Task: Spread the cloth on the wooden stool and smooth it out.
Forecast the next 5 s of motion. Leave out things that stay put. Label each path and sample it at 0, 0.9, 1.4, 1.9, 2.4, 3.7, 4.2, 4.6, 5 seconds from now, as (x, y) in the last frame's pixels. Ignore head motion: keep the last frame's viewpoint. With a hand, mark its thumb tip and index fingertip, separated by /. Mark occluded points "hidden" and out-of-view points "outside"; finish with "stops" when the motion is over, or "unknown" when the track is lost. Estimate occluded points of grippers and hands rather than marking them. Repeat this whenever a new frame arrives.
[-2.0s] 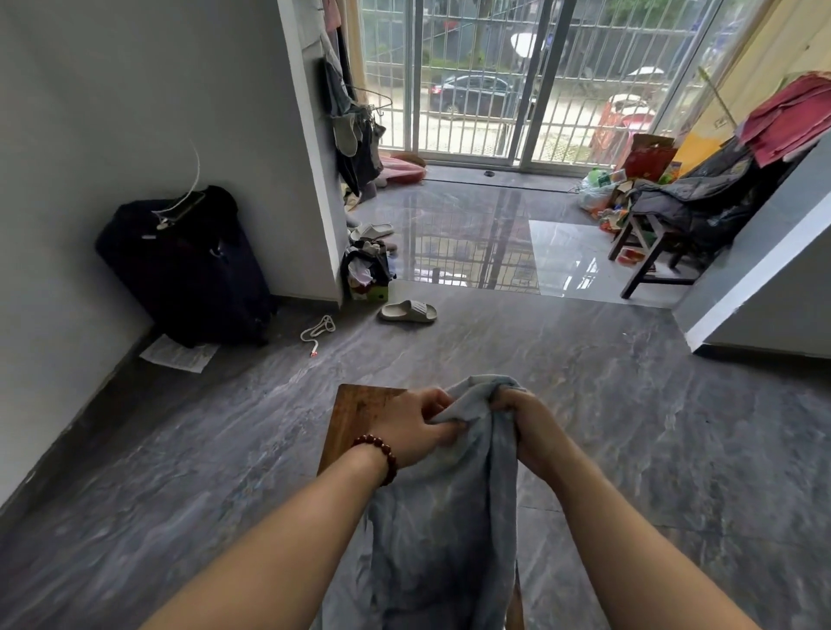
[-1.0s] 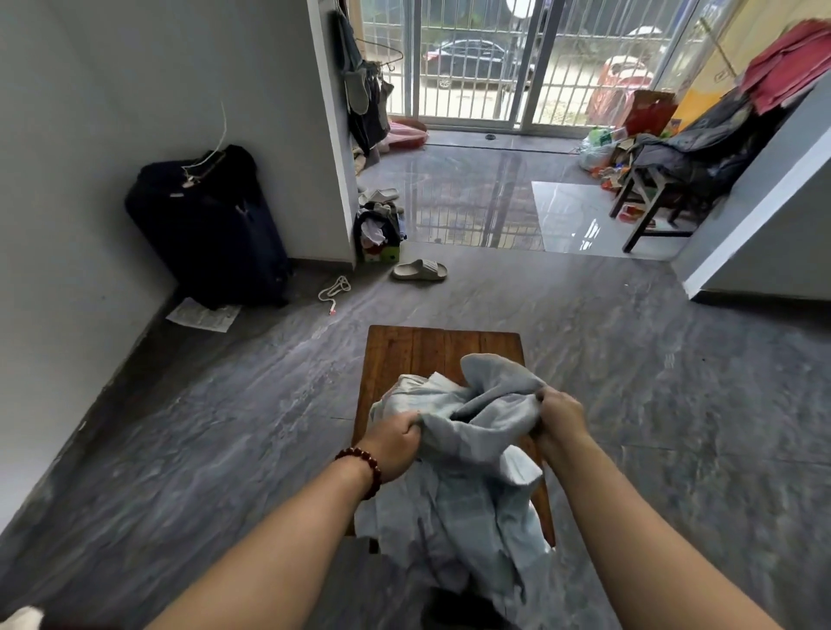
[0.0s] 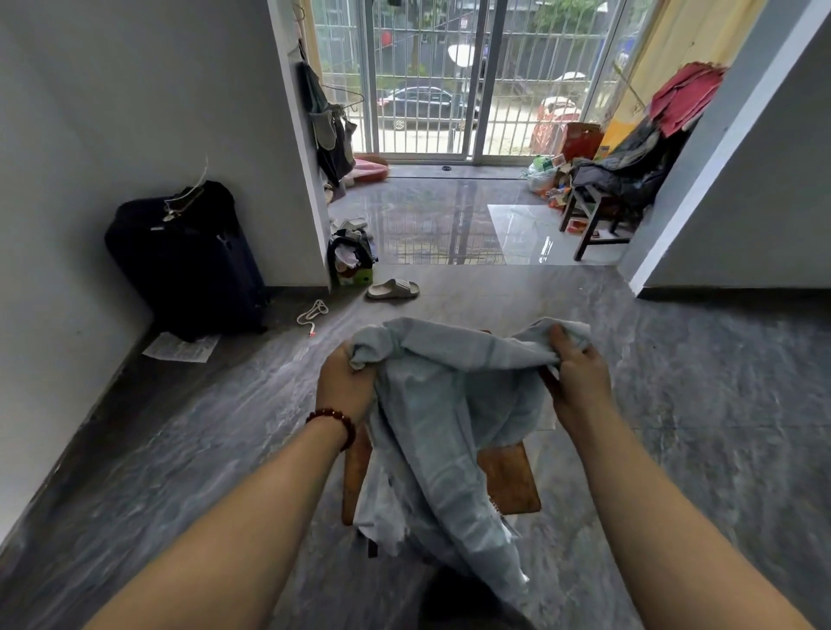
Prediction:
light blue plaid cloth: (439, 422) (494, 484) outside outside outside outside (556, 473) (508, 480) (505, 469)
left hand: (371, 349)/(378, 345) (459, 390)/(459, 383) (708, 582)/(695, 577) outside outside (755, 526)/(649, 491) (528, 355)/(522, 357) (491, 340)/(485, 360) (516, 369)/(518, 335)
right hand: (549, 326)/(546, 329) (574, 409)/(583, 396) outside outside outside (754, 473)/(763, 490) (598, 323)/(593, 327) (486, 310)/(489, 325) (507, 339)/(498, 351)

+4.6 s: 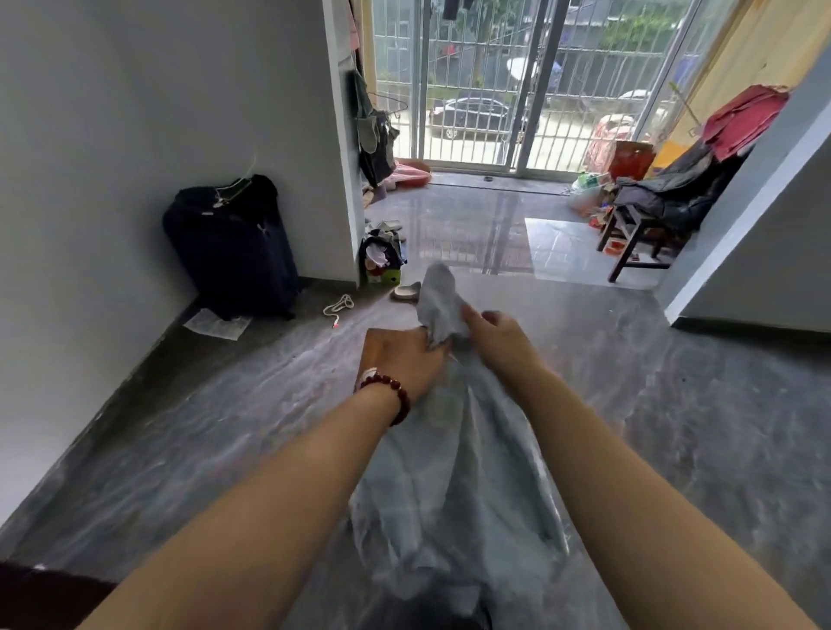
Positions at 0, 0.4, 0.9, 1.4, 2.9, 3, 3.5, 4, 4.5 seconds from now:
light blue plaid cloth: (457, 461) (460, 458) (482, 434) (486, 408) (365, 538) (371, 575) outside outside outside
left hand: (455, 330)/(450, 349) (482, 362)/(491, 332) (507, 346)/(501, 324) (480, 273)/(484, 279) (296, 412)/(305, 401) (311, 432)/(317, 406) outside/(387, 613) outside (342, 566)/(353, 544)
right hand: (458, 303)/(467, 320) (484, 336)/(474, 346) (516, 306)/(503, 314) (542, 334)/(546, 332) (502, 476)/(502, 458) (534, 499)/(526, 469) outside outside outside/(631, 606)

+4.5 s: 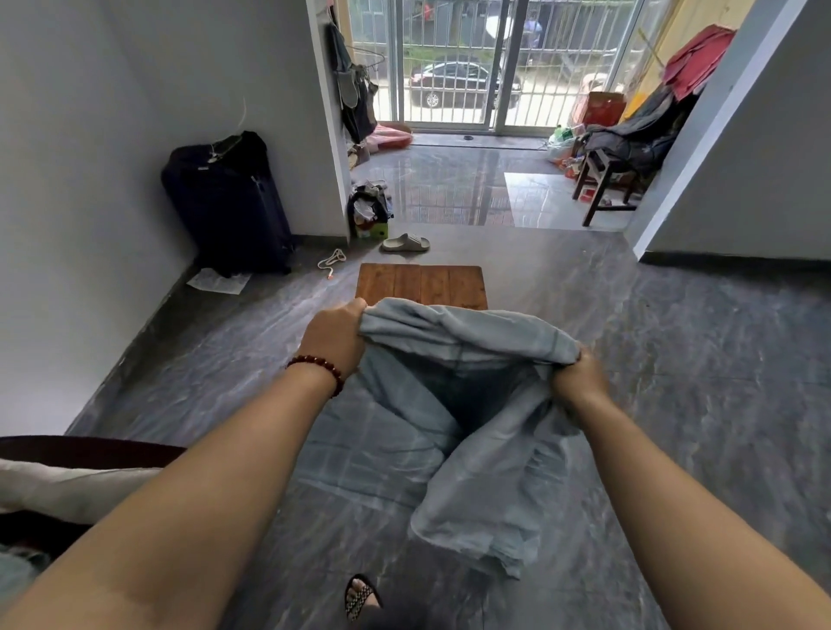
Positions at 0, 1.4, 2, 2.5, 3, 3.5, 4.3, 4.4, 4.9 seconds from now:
light blue plaid cloth: (448, 422) (412, 277) (429, 248) (422, 292) (422, 292) (421, 306) (422, 311) stops
left hand: (357, 321)/(363, 315) (372, 206)/(358, 185) (394, 190)/(383, 175) (407, 240)/(405, 225) (408, 302)/(411, 297) (405, 342)/(417, 325) (415, 342)/(431, 328) (411, 341)/(423, 342) (386, 344)/(390, 350)
right hand: (557, 362)/(550, 352) (497, 218)/(494, 224) (461, 195)/(475, 196) (448, 241)/(451, 238) (428, 295)/(425, 291) (439, 322)/(434, 322) (434, 338)/(429, 336) (441, 346)/(435, 342) (466, 341)/(462, 341)

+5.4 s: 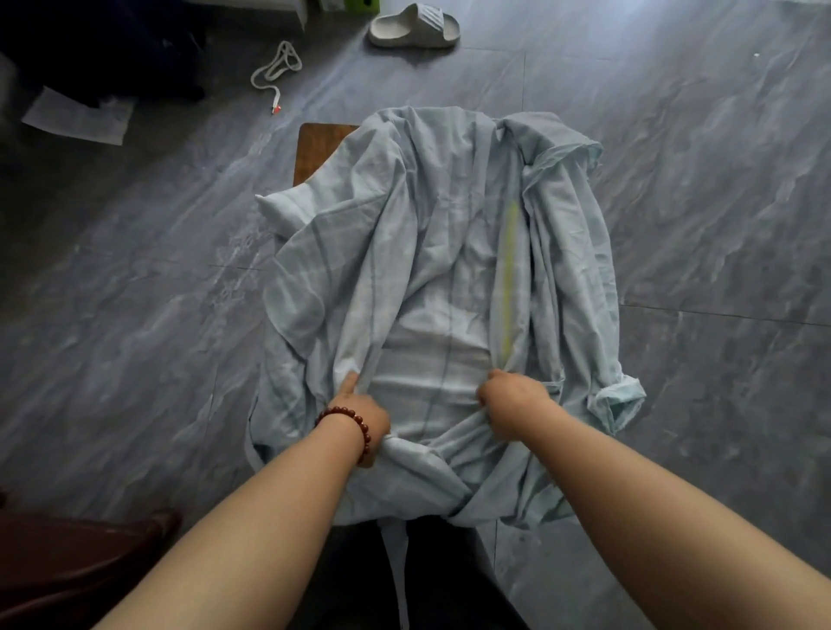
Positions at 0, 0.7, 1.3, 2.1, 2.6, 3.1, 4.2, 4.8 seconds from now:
light blue plaid cloth: (441, 318) (424, 325) (401, 315) (383, 230) (348, 186) (399, 244) (406, 319) (427, 352)
left hand: (367, 445)/(375, 434) (321, 400)/(364, 382) (276, 286)/(287, 279) (254, 124)/(261, 117) (217, 54)/(210, 25) (275, 168)/(275, 139) (345, 419)/(336, 404) (306, 477)/(330, 472)
right hand: (493, 409)/(485, 398) (449, 394)/(444, 378) (297, 302)/(313, 298) (263, 212)/(327, 209) (231, 157)/(221, 167) (301, 211)/(307, 204) (411, 437)/(414, 430) (488, 487)/(483, 479)

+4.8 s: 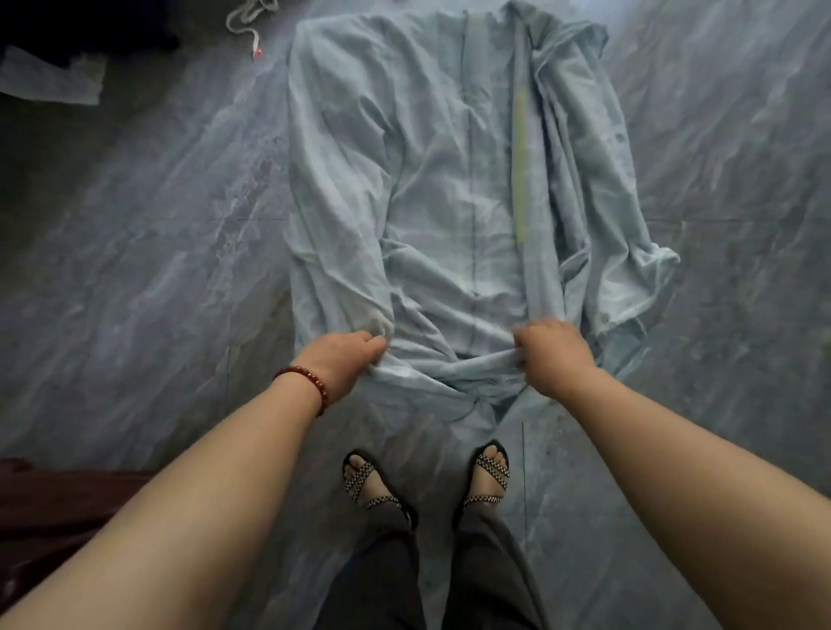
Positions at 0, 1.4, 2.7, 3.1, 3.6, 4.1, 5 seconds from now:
light blue plaid cloth: (461, 214) (472, 247) (477, 221) (483, 214) (484, 208) (493, 222) (581, 187)
left hand: (351, 356)/(373, 352) (346, 363)/(351, 358) (457, 324)/(471, 309) (486, 313)/(495, 298) (519, 325)/(508, 316) (519, 290)/(513, 267) outside/(821, 68)
right hand: (529, 351)/(524, 346) (581, 285)/(601, 311) (611, 280)/(663, 264) (592, 293)/(657, 306) (590, 302)/(589, 295) (560, 248)/(537, 256) outside/(732, 199)

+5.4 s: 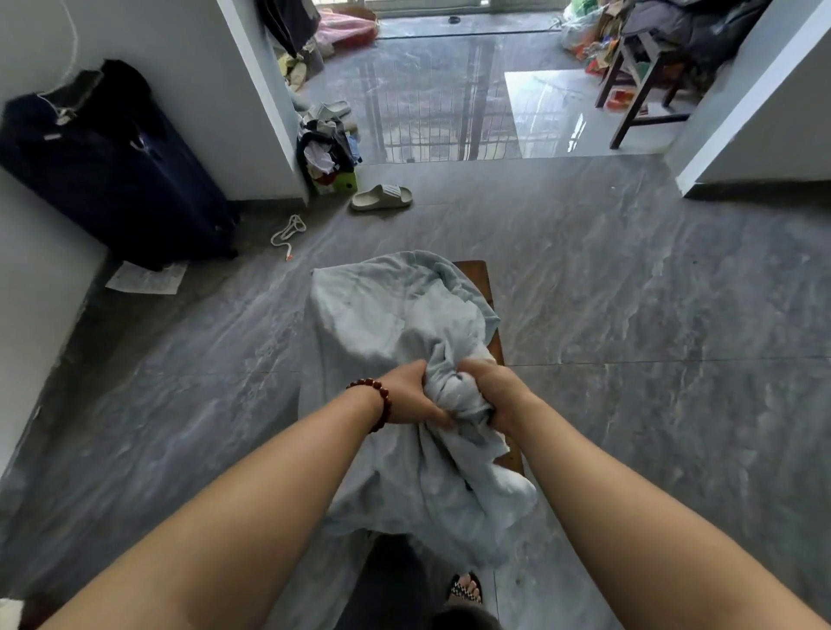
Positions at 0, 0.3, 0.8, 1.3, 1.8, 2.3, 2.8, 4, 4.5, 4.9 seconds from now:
light blue plaid cloth: (409, 390) (392, 369) (394, 356) (397, 347) (389, 350) (386, 354) (370, 361) (332, 480) outside outside
left hand: (454, 423)/(450, 380) (418, 370)/(410, 340) (409, 322)/(405, 310) (411, 331)/(414, 330) (410, 332)/(412, 335) (362, 305)/(368, 266) (365, 309)/(372, 297) (284, 388)/(255, 401) outside/(464, 593) outside
right hand: (450, 366)/(444, 373) (424, 342)/(440, 343) (428, 308)/(429, 303) (431, 283)/(435, 276) (418, 288)/(421, 284) (400, 310)/(399, 303) (371, 312)/(377, 310) (389, 414)/(412, 402) (552, 609)/(557, 609) outside

